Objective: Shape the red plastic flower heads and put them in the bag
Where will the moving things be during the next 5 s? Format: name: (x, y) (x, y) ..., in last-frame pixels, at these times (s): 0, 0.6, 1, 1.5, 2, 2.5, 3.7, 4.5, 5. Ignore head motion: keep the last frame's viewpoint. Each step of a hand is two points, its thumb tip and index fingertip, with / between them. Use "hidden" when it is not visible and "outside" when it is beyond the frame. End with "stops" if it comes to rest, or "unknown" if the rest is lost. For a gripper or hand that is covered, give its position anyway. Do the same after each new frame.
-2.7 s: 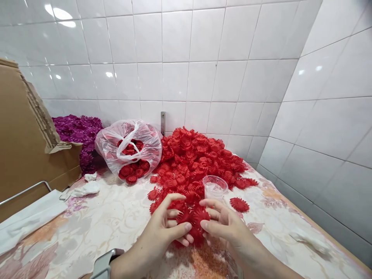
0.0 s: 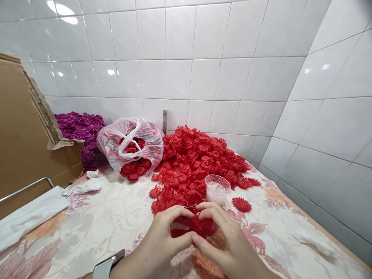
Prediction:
red plastic flower head: (199, 223) (196, 226) (199, 231) (201, 231) (202, 240) (193, 224) (199, 231) (208, 212) hidden
left hand: (194, 229)/(198, 221) (193, 229)/(196, 230) (190, 232)/(198, 235) (197, 235)/(199, 240) (196, 244)/(199, 245) (190, 220)/(188, 229) (197, 232)/(193, 237) (185, 208)/(182, 209) (159, 182)/(167, 174)
right hand: (200, 229)/(200, 227) (199, 224)/(195, 234) (198, 230)/(193, 240) (200, 228)/(208, 241) (205, 245)/(210, 251) (199, 216)/(198, 228) (197, 236)/(203, 245) (208, 215)/(202, 206) (214, 209)/(205, 203)

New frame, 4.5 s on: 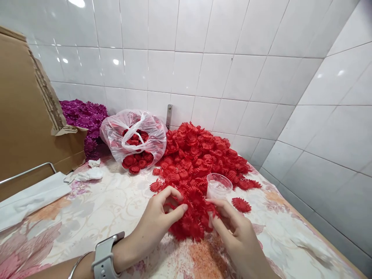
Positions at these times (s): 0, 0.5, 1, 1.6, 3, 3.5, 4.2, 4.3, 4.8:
bunch of loose red flower heads: (189, 212) (189, 212) (189, 212) (189, 212) (209, 215) (193, 152) hidden hidden hidden
left hand: (186, 203)/(184, 204) (162, 176)/(170, 169) (168, 184)/(172, 181) (161, 181)/(168, 181) (214, 240)/(212, 202) (191, 155)/(193, 145) (161, 140)/(160, 138) (148, 145)/(148, 142) (141, 168)/(142, 164)
right hand: (210, 212)/(203, 203) (215, 207)/(207, 200) (208, 210)/(205, 207) (212, 209)/(207, 201) (250, 186)/(241, 191) (251, 181)/(246, 188) (241, 187)/(237, 193) (239, 187)/(235, 194) (226, 193)/(225, 203)

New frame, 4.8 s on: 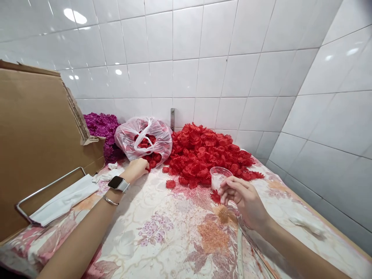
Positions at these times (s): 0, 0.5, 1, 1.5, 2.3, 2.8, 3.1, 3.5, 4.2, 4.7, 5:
stack of red plastic flower heads: hidden hidden hidden (147, 160) (190, 188) (183, 186) (184, 192) (180, 182) (178, 182) (167, 178) (177, 182)
left hand: (152, 167)/(153, 164) (149, 164)/(148, 163) (152, 162)/(151, 159) (153, 159)/(153, 156) (200, 195)/(196, 184) (195, 189)/(190, 190) (195, 182)/(183, 191) (188, 174)/(183, 182) (180, 166)/(184, 178) (172, 167)/(167, 184) (178, 171)/(182, 175)
right hand: (225, 181)/(224, 189) (222, 184)/(221, 192) (220, 185)/(219, 194) (219, 186)/(218, 196) (207, 180)/(205, 186) (203, 204)/(200, 209) (204, 203)/(200, 209) (204, 204)/(200, 209) (204, 205)/(199, 210) stops

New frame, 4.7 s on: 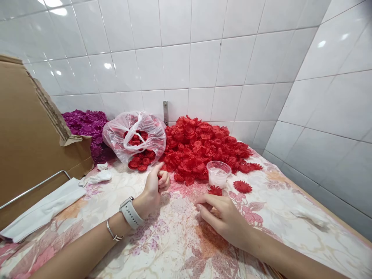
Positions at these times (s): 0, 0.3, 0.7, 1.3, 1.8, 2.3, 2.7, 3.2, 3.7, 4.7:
stack of red plastic flower heads: (160, 177) (171, 181) (160, 178) (167, 179) (174, 187) (183, 187) (181, 188) (192, 197) (205, 204) (202, 199)
left hand: (164, 164)/(159, 184) (172, 168)/(176, 173) (164, 161)/(165, 173) (169, 167)/(171, 172) (175, 174)/(177, 175) (182, 175)/(189, 176) (184, 178)/(189, 181) (191, 178)/(202, 189) (192, 191)/(195, 188) (193, 194)/(197, 194)
right hand: (201, 206)/(196, 212) (200, 206)/(196, 212) (200, 207)/(197, 213) (213, 164)/(208, 167) (206, 166)/(206, 165) (199, 165)/(191, 169) (194, 186)/(181, 190) (191, 194)/(196, 194) (200, 201)/(200, 205) (196, 197)/(190, 188)

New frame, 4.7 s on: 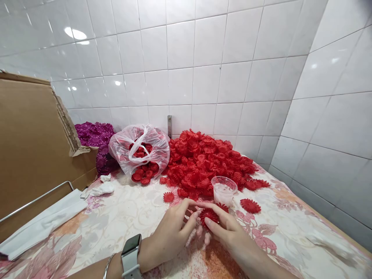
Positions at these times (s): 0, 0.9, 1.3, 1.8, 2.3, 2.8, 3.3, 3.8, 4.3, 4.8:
stack of red plastic flower heads: (209, 219) (211, 223) (211, 222) (210, 225) (216, 217) (211, 219) (210, 222) (209, 224) (213, 224) (216, 229)
left hand: (198, 212)/(202, 212) (204, 220)/(211, 219) (203, 220)/(209, 222) (204, 225)/(208, 219) (210, 249)/(224, 217) (202, 225)/(209, 213) (203, 225)/(207, 222) (205, 222)/(202, 221) (208, 218)/(206, 224) (217, 244)/(211, 234)
right hand: (202, 216)/(195, 205) (203, 215)/(197, 220) (202, 213)/(200, 222) (200, 225)/(198, 221) (215, 204)/(204, 200) (205, 213)/(199, 207) (202, 216)/(195, 218) (199, 223)/(203, 234) (199, 218)/(207, 233) (199, 216)/(210, 239)

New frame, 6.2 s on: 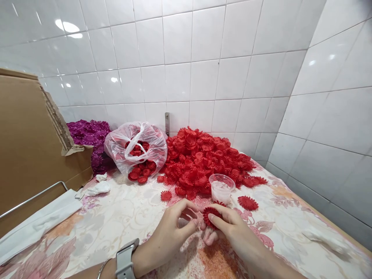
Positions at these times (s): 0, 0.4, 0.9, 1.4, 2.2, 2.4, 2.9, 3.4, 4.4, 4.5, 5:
stack of red plastic flower heads: (212, 217) (210, 218) (213, 222) (209, 218) (208, 219) (207, 222) (205, 229) (215, 224) (209, 217) (214, 211) (206, 216)
single red plastic flower head: hidden hidden hidden hidden hidden hidden hidden hidden (202, 224) (198, 223) (185, 217)
left hand: (199, 221)/(202, 217) (201, 218)/(202, 218) (200, 218)/(201, 219) (198, 216)/(199, 215) (198, 213)/(197, 213) (199, 215)/(198, 214) (197, 207)/(196, 210) (201, 209)/(198, 216) (207, 220)/(204, 229) (205, 217)/(204, 226) (186, 213)/(191, 209)
right hand: (202, 212)/(201, 220) (201, 213)/(200, 223) (203, 212)/(200, 221) (202, 211)/(203, 221) (199, 212)/(201, 228) (198, 214)/(202, 232) (197, 224)/(204, 238) (199, 216)/(216, 229) (203, 209)/(205, 225) (209, 200)/(210, 218) (199, 211)/(203, 220)

